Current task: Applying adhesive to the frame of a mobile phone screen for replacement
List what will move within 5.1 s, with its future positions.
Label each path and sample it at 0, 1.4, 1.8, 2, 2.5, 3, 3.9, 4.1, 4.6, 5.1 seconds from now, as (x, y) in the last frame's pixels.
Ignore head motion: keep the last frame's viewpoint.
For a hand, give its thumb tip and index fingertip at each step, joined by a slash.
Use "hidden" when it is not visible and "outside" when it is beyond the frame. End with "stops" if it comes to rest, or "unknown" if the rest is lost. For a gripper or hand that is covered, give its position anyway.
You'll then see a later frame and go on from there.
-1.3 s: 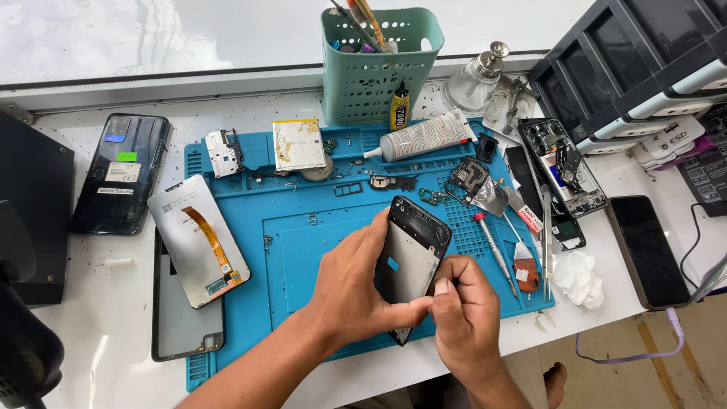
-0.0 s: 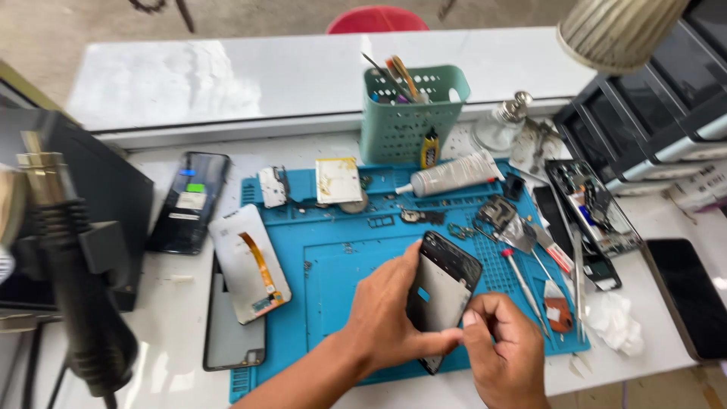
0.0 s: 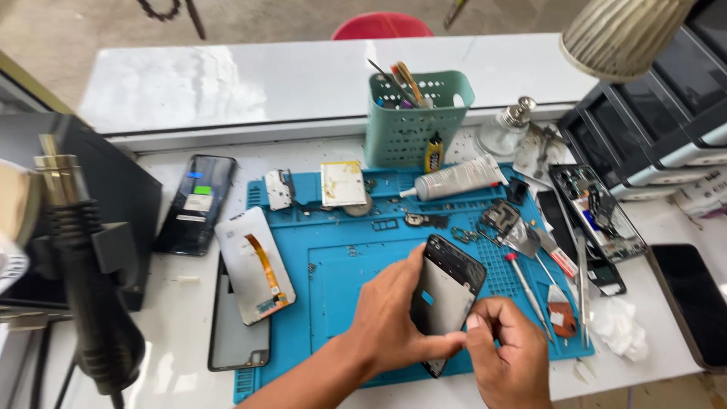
black phone frame with grey metal plate: (444, 300) (441, 299) (433, 296) (435, 297) (423, 294) (420, 286) (408, 295) (405, 291) (411, 298) (399, 285)
small yellow T-7000 glue tube: (433, 155) (433, 155) (433, 155) (433, 155) (433, 155) (433, 155) (433, 155) (433, 155) (440, 147) (469, 196)
left hand: (468, 338)/(424, 243) (464, 340)/(429, 243) (453, 320)/(439, 260) (456, 322)/(441, 250) (430, 321)/(415, 240) (441, 303)/(426, 251) (385, 242)/(452, 263) (382, 236)/(441, 256) (398, 248)/(449, 268) (382, 251)/(434, 251)
right hand: (478, 319)/(474, 328) (471, 324)/(470, 339) (477, 333)/(472, 349) (482, 342)/(479, 359) (473, 384)/(491, 386) (437, 349)/(463, 323) (439, 332)/(437, 314) (467, 277)/(460, 260) (437, 162)/(426, 164) (463, 208)/(486, 202)

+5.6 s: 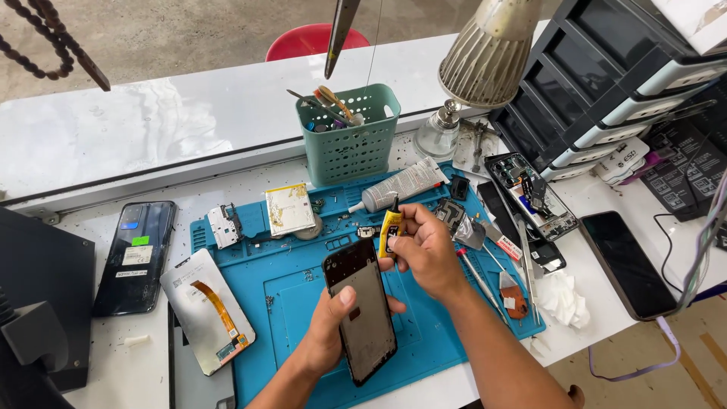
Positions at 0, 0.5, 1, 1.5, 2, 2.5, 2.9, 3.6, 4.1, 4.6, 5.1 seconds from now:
black phone frame with grey metal plate: (360, 311) (371, 318) stops
small yellow T-7000 glue tube: (390, 233) (399, 246) (409, 248) (413, 258) (418, 257) (414, 259) (414, 261) (420, 264) (417, 266) stops
left hand: (352, 290)/(389, 266) (374, 299)/(402, 276) (379, 302)/(404, 277) (380, 302)/(401, 275) (381, 301)/(403, 276) stops
right hand: (391, 239)/(390, 221) (404, 220)/(392, 211) (412, 218)/(403, 219) (407, 226)/(401, 221) (405, 229)/(405, 236) (412, 227)/(403, 229) (409, 229)/(405, 234) (413, 228)/(409, 233) (427, 210)/(408, 224) (423, 232)/(418, 230) (410, 218)/(408, 230)

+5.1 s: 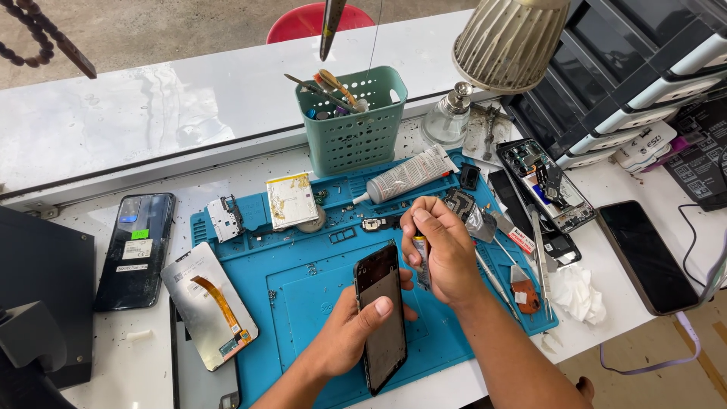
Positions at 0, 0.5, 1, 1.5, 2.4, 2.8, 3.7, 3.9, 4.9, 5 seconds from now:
black phone frame with grey metal plate: (381, 318) (381, 318) (379, 323) (372, 321) (385, 339) (384, 339) (390, 329) (389, 328) (391, 334) (391, 334)
left hand: (387, 297)/(411, 275) (389, 298)/(412, 277) (384, 305)/(411, 282) (376, 307)/(404, 296) (401, 348)/(428, 308) (402, 345)/(427, 308) (404, 336)/(419, 294) (404, 335)/(415, 291) (405, 340)/(429, 305) (407, 340)/(428, 305)
right hand: (417, 211)/(415, 224) (427, 205)/(419, 223) (417, 208)/(420, 216) (419, 210)/(415, 227) (438, 198)/(431, 210) (447, 195)/(443, 207) (451, 192)/(443, 205) (462, 191)/(453, 203) (474, 192)/(452, 215) (457, 196)/(446, 215)

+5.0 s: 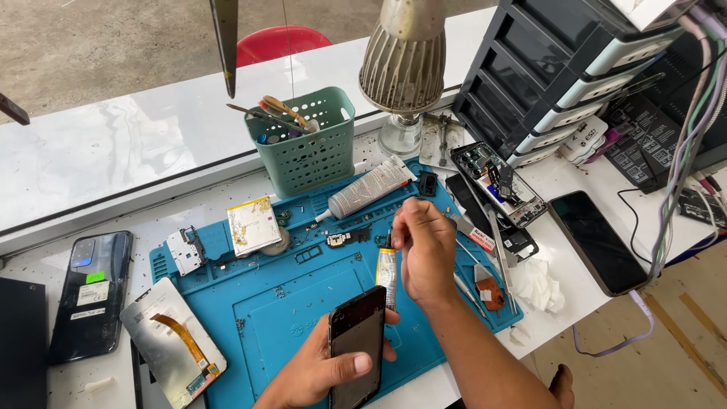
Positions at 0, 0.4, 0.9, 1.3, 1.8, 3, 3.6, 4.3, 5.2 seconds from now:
black phone frame with grey metal plate: (357, 349) (353, 346) (352, 347) (349, 348) (319, 334) (314, 332) (317, 331) (322, 336) (322, 339)
small yellow T-7000 glue tube: (385, 275) (382, 272) (380, 272) (377, 272) (340, 251) (387, 206) (427, 96) (427, 86) (437, 83)
left hand: (369, 352)/(393, 314) (363, 347)/(384, 307) (361, 348)/(383, 309) (360, 349)/(383, 309) (297, 311)/(352, 288) (305, 313)/(342, 279) (306, 309)/(344, 277) (315, 316)/(355, 287) (317, 321)/(358, 293)
right hand: (409, 205)/(402, 224) (384, 212)/(394, 218) (381, 215)/(391, 216) (390, 211)/(386, 224) (354, 265)/(335, 257) (397, 204)/(398, 193) (433, 87)/(439, 86) (425, 86)/(437, 86) (434, 86)/(449, 81)

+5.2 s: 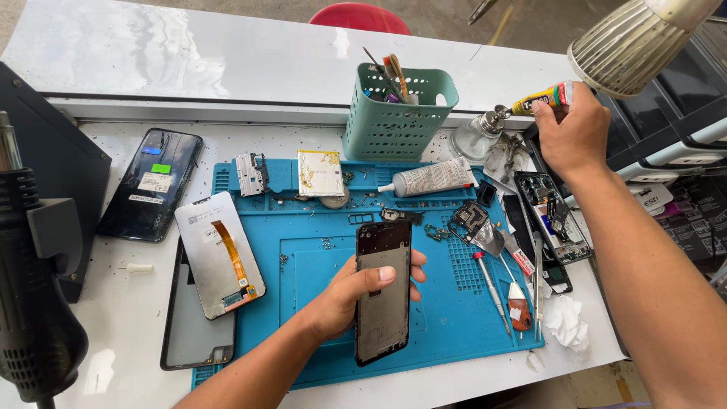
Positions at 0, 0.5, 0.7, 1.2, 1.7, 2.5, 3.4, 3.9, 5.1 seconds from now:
black phone frame with grey metal plate: (383, 292) (382, 292) (378, 284) (371, 276) (370, 276) (371, 277) (371, 275) (382, 273) (385, 279)
small yellow T-7000 glue tube: (541, 100) (576, 114) (552, 165) (448, 213) (442, 218) (458, 219) (434, 257) (432, 268) (405, 286)
left hand: (391, 271)/(423, 263) (388, 262)/(422, 260) (354, 236)/(419, 253) (340, 219)/(413, 245) (348, 219)/(412, 252) (352, 219)/(412, 252) (361, 224)/(410, 257) (375, 227)/(407, 264) (381, 235)/(414, 281)
right hand: (537, 102)/(553, 102) (571, 112)/(584, 114) (545, 167)/(562, 160) (444, 215)/(444, 202) (440, 220)/(440, 210) (471, 207)/(449, 209) (422, 273)/(403, 248) (419, 279)/(405, 258) (392, 290)/(388, 274)

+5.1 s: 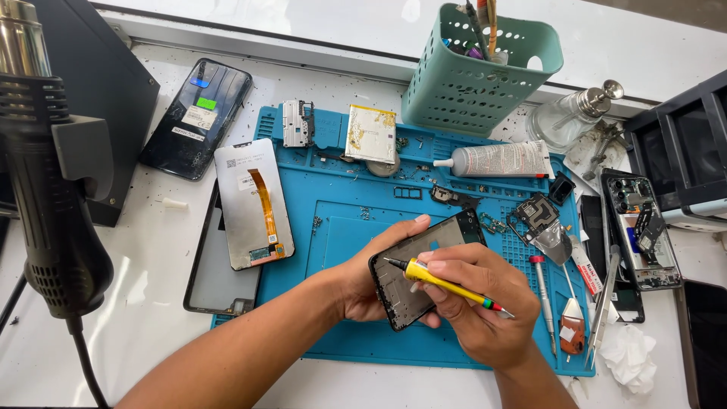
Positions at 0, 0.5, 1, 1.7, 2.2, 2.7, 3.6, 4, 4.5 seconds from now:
black phone frame with grey metal plate: (425, 268) (428, 277) (429, 280) (429, 279) (429, 280) (428, 280) (410, 277) (407, 271) (424, 275)
small yellow T-7000 glue tube: (451, 286) (445, 289) (445, 287) (444, 282) (446, 277) (445, 277) (470, 275) (456, 269) (442, 271)
left hand: (430, 218)/(459, 278) (433, 226)/(455, 296) (435, 228)/(458, 294) (434, 228)/(460, 293) (433, 228)/(462, 297) (432, 229)/(465, 294) (427, 229)/(449, 299) (422, 224)/(440, 289) (429, 227)/(455, 291)
right hand: (434, 286)/(432, 268) (424, 292)/(427, 271) (426, 291)/(428, 267) (426, 286)/(427, 263) (429, 279)/(429, 259) (428, 277)/(429, 257) (457, 276)/(448, 257) (439, 273)/(435, 251) (430, 272)/(426, 253)

